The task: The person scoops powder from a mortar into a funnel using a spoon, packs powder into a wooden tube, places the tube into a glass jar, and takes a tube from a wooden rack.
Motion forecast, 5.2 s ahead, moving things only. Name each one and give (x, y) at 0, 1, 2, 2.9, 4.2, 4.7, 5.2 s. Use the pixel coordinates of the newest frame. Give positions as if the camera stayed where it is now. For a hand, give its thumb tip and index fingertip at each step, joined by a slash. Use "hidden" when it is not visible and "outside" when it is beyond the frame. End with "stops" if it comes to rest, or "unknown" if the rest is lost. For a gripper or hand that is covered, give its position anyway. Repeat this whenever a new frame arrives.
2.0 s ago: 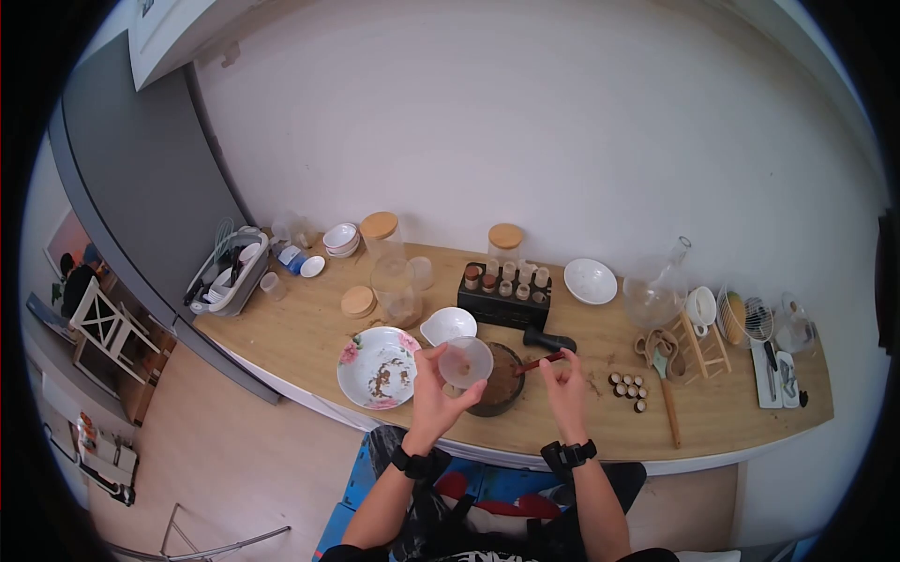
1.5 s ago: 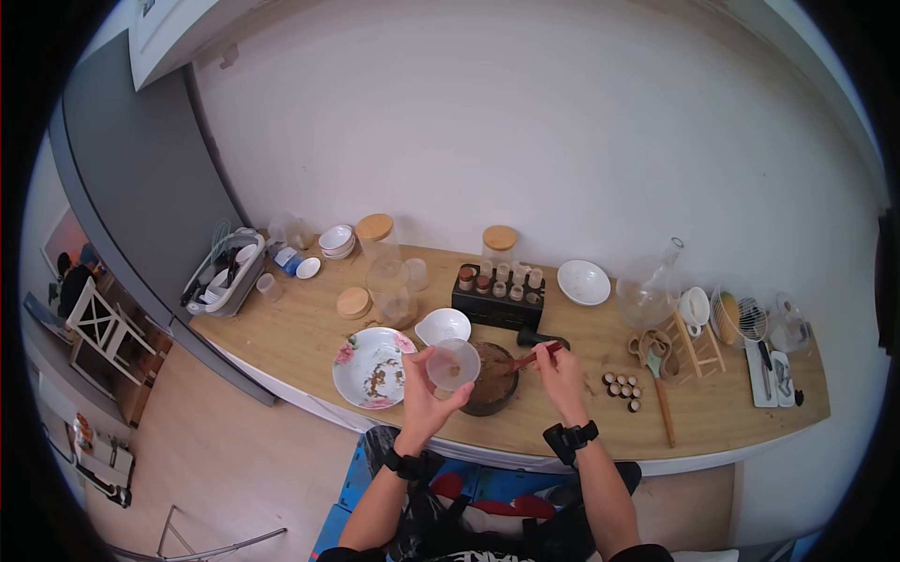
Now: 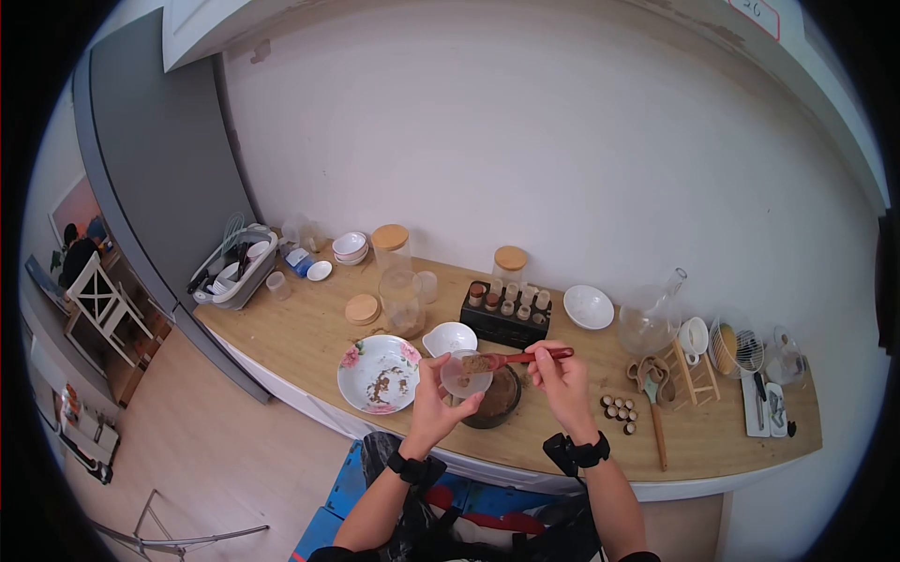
red spoon: (515, 358) (512, 366) (533, 392) (522, 359) (525, 396) (547, 377) (530, 356)
right hand: (538, 351)/(528, 352) (531, 363)/(523, 361) (543, 383)/(538, 389) (545, 354)/(539, 353) (537, 389)/(532, 391) (572, 368)/(562, 370) (555, 348)/(544, 348)

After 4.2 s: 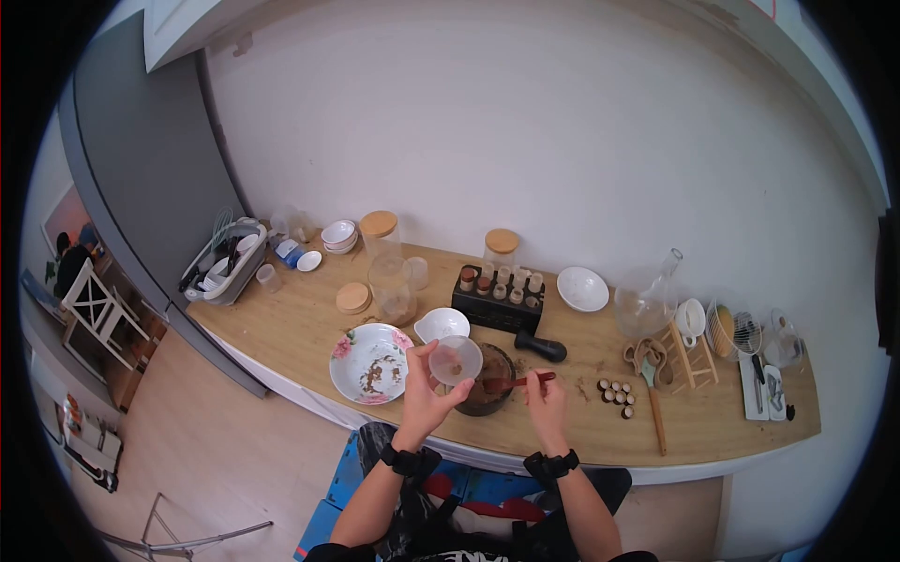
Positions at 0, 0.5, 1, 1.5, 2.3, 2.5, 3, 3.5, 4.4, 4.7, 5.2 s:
red spoon: (519, 382) (541, 363) (522, 341) (511, 343) (506, 348) (506, 349) (538, 358) (539, 363) (541, 344) (522, 375) (512, 376)
right hand: (531, 375)/(527, 377) (566, 352)/(557, 355) (547, 332)/(536, 333) (535, 340)/(525, 337) (527, 352)/(520, 345) (524, 356)/(517, 349) (557, 352)/(551, 356) (565, 353)/(556, 356) (563, 336)/(555, 339) (528, 370)/(523, 372) (453, 389)/(464, 376)

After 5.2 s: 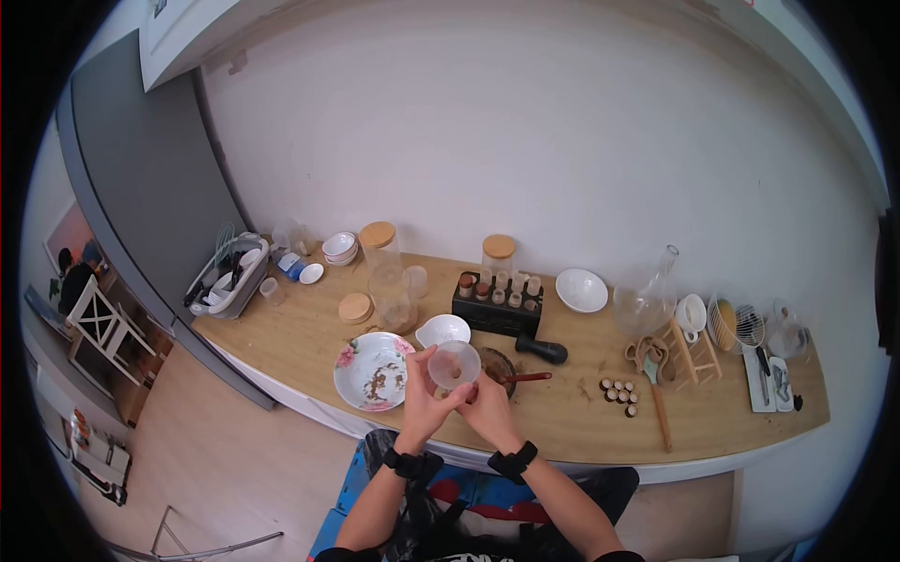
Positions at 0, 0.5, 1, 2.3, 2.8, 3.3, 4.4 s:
translucent plastic funnel: (454, 365) (451, 370) (440, 365) (386, 383) stops
small clear tube with powder: hidden hidden hidden (475, 327) (475, 327) (477, 328) (370, 314)
left hand: (470, 387)/(436, 349) (467, 387)/(430, 355) (455, 377)/(416, 353) (401, 397)/(372, 388) (409, 411)/(390, 402) (412, 414)/(398, 404) (363, 313)/(374, 312)
right hand: (453, 393)/(463, 380) (456, 391)/(456, 378) (448, 390)/(458, 379) (465, 324)/(483, 327) (467, 333)/(484, 330) (470, 333)/(488, 333) (568, 383)/(566, 383)

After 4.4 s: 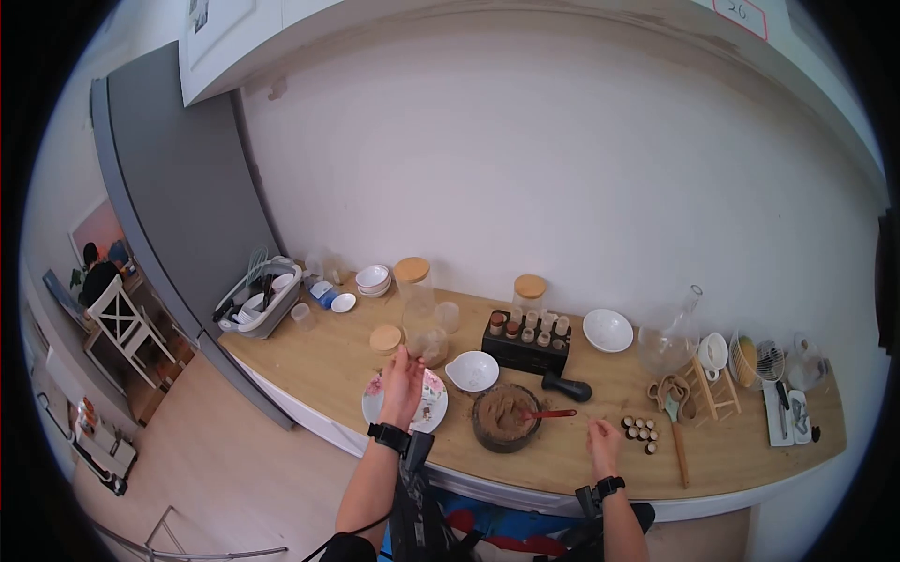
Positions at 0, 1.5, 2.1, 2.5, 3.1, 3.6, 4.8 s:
small clear tube with powder: (404, 347) (402, 286) (408, 289) (403, 285) (413, 298) (410, 298) (512, 429)
left hand: (398, 345)/(408, 346) (418, 297)/(398, 272) (420, 297)/(408, 283) (420, 292)/(408, 280) (420, 299)/(412, 287) (417, 299)/(411, 290) (480, 423)/(490, 424)
right hand: (591, 420)/(589, 420) (579, 434)/(579, 434) (579, 434)/(579, 435) (578, 435)/(577, 435) (578, 435)/(578, 436) (577, 435)/(576, 436) (513, 437)/(519, 419)

